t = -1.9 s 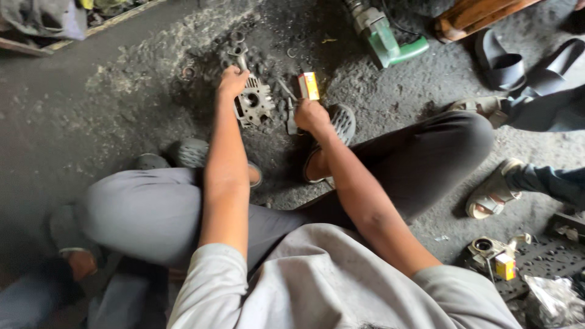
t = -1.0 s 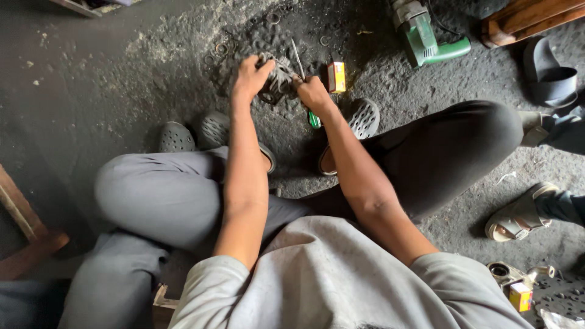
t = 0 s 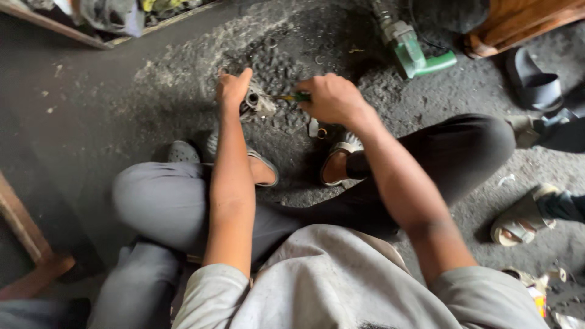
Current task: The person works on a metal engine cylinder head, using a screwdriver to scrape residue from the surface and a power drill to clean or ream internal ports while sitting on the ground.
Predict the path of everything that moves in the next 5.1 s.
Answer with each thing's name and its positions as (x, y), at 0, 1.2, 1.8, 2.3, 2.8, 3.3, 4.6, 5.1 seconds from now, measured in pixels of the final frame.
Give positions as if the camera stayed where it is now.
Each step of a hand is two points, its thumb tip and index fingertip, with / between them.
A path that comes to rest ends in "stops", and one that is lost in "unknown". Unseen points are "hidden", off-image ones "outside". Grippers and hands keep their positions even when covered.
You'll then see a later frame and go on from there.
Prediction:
green and yellow screwdriver: (291, 98) (279, 102) (286, 107) (289, 109) (288, 114) (285, 122) stops
left hand: (249, 71)/(230, 78) (258, 76)/(242, 85) (250, 87)/(240, 97) (254, 83)/(244, 92) (247, 70)/(229, 72) (249, 73)/(237, 79) (251, 70)/(235, 74) (254, 71)/(246, 75)
right hand: (302, 103)/(298, 91) (284, 105)/(290, 96) (289, 109)/(291, 99) (298, 113)/(303, 105) (298, 122)/(300, 119) (294, 132)/(300, 130) (292, 132)/(300, 130) (286, 137)/(297, 135)

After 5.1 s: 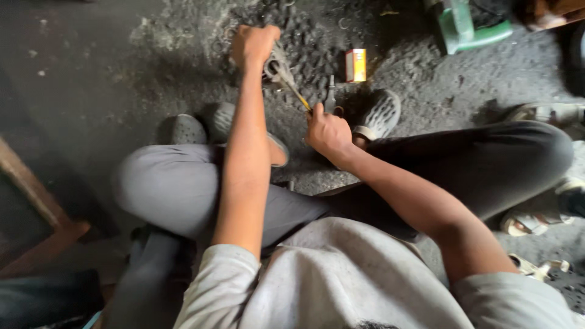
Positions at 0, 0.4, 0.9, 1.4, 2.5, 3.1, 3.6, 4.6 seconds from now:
metal engine cylinder head: (276, 67) (281, 69) (295, 80) (296, 84) (296, 92) (286, 88) (282, 83) (275, 75)
green and yellow screwdriver: (304, 102) (298, 108) (298, 111) (298, 114) (326, 93) (318, 84) (320, 82) (302, 104)
left hand: (273, 37)/(262, 41) (269, 32)/(258, 40) (278, 44)/(265, 57) (277, 49)/(267, 61) (300, 54)/(289, 63) (292, 52)/(276, 61) (278, 52)/(263, 65) (263, 42)/(251, 55)
right hand: (307, 119)/(319, 117) (299, 122)/(311, 122) (298, 118)/(294, 137) (298, 123)/(296, 141) (339, 93)/(340, 95) (332, 88)/(334, 78) (325, 83)/(332, 70) (307, 111)/(320, 116)

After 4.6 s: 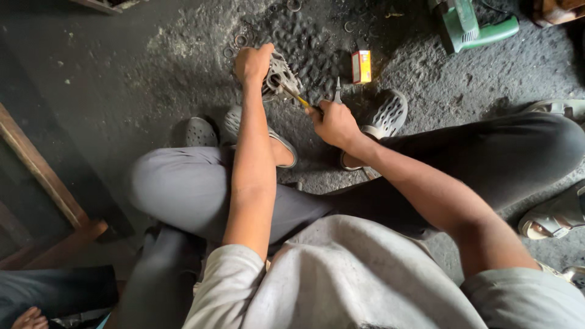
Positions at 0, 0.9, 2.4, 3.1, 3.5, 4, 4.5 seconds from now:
metal engine cylinder head: (279, 76) (299, 84) (310, 71) (319, 93) stops
green and yellow screwdriver: (304, 103) (310, 104) (345, 62) (341, 70) (343, 76) (346, 83) (349, 89)
left hand: (268, 46)/(258, 58) (289, 53)/(279, 61) (294, 87)/(278, 71) (291, 53)/(279, 48) (294, 21)/(282, 9) (288, 2)/outside (322, 25)/(311, 19)
right hand: (309, 110)/(323, 115) (315, 120)/(324, 119) (333, 67)/(329, 69) (337, 77)/(348, 68) (338, 58)/(333, 62) (317, 53)/(311, 16) (489, 44)/(501, 16)

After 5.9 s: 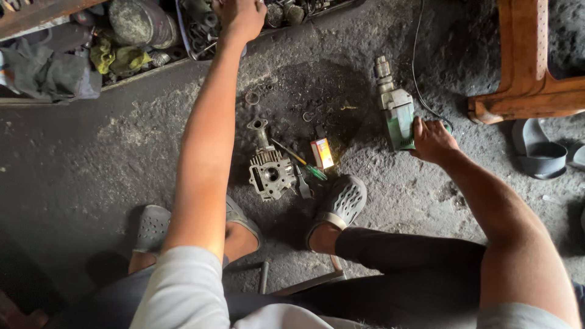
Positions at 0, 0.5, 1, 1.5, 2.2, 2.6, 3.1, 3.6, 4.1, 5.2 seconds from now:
green power drill: (399, 117) (395, 137) (321, 317) outside (400, 303) (388, 253) (383, 262) (379, 275) (381, 267) (359, 275)
small yellow cardboard box: (322, 153) (322, 153) (322, 153) (322, 153) (322, 153) (319, 164) (325, 159) hidden hidden outside
metal rod bit with abrasive tip: hidden (254, 126) (240, 132) (235, 142) (291, 157) (309, 147) (297, 138) (286, 148) (275, 157) (294, 163)
left hand: (260, 1)/outside (266, 145)/(271, 135) (248, 143)/(257, 134) (243, 148)/(256, 151) (299, 161)/(304, 172) (325, 159)/(305, 161) (328, 147)/(315, 149) unknown
right hand: (410, 150)/(416, 117) (410, 141)/(409, 123) (381, 253)/(368, 238) (371, 261)/(360, 250) (407, 268)/(403, 237) (393, 260)/(389, 226) (390, 264)/(384, 227) (379, 267)/(374, 233) (370, 264)/(366, 228) (357, 279)/(336, 243)

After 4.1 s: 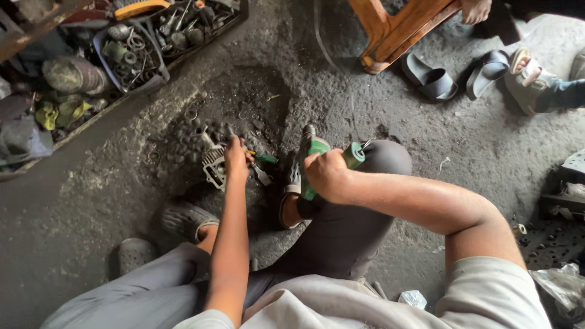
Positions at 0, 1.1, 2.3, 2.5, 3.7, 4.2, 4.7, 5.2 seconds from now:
green power drill: (314, 163) (302, 172) (296, 174) stops
metal rod bit with abrasive tip: (230, 135) (251, 136) hidden hidden hidden hidden hidden (260, 133)
left hand: (233, 136)/(243, 141) (258, 140)/(259, 137) (274, 141)/(275, 148) (274, 140)/(274, 147) (273, 141)/(271, 151) (274, 141)/(271, 148) (274, 140)/(272, 142) (277, 144)/(268, 144)
right hand: (329, 183)/(314, 155) (322, 199)/(296, 177) (321, 191)/(295, 173) (320, 190)/(300, 173) (316, 194)/(292, 176) (318, 195)/(293, 175) (319, 195)/(293, 177) (325, 196)/(294, 176)

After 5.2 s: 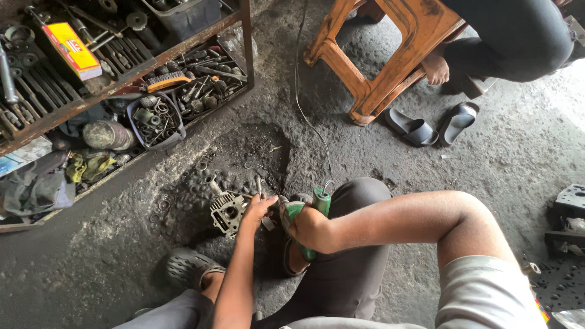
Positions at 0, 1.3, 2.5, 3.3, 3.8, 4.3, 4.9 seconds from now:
green power drill: (293, 219) (322, 173) (324, 178) (319, 182) (312, 176) (318, 193) (318, 193)
metal rod bit with abrasive tip: (260, 188) (227, 170) (216, 163) (218, 179) (220, 179) (231, 177) (228, 176)
left hand: (275, 197)/(267, 198) (228, 179)/(233, 183) (219, 172)/(225, 167) (224, 182)/(228, 182) (228, 183)/(233, 182) (237, 183)/(240, 179) (237, 187)/(238, 178)
right hand: (321, 241)/(291, 223) (335, 189)/(317, 173) (344, 201)/(336, 184) (339, 205)/(341, 195) (318, 187)/(318, 180) (242, 201)/(243, 201) (237, 197)/(235, 200)

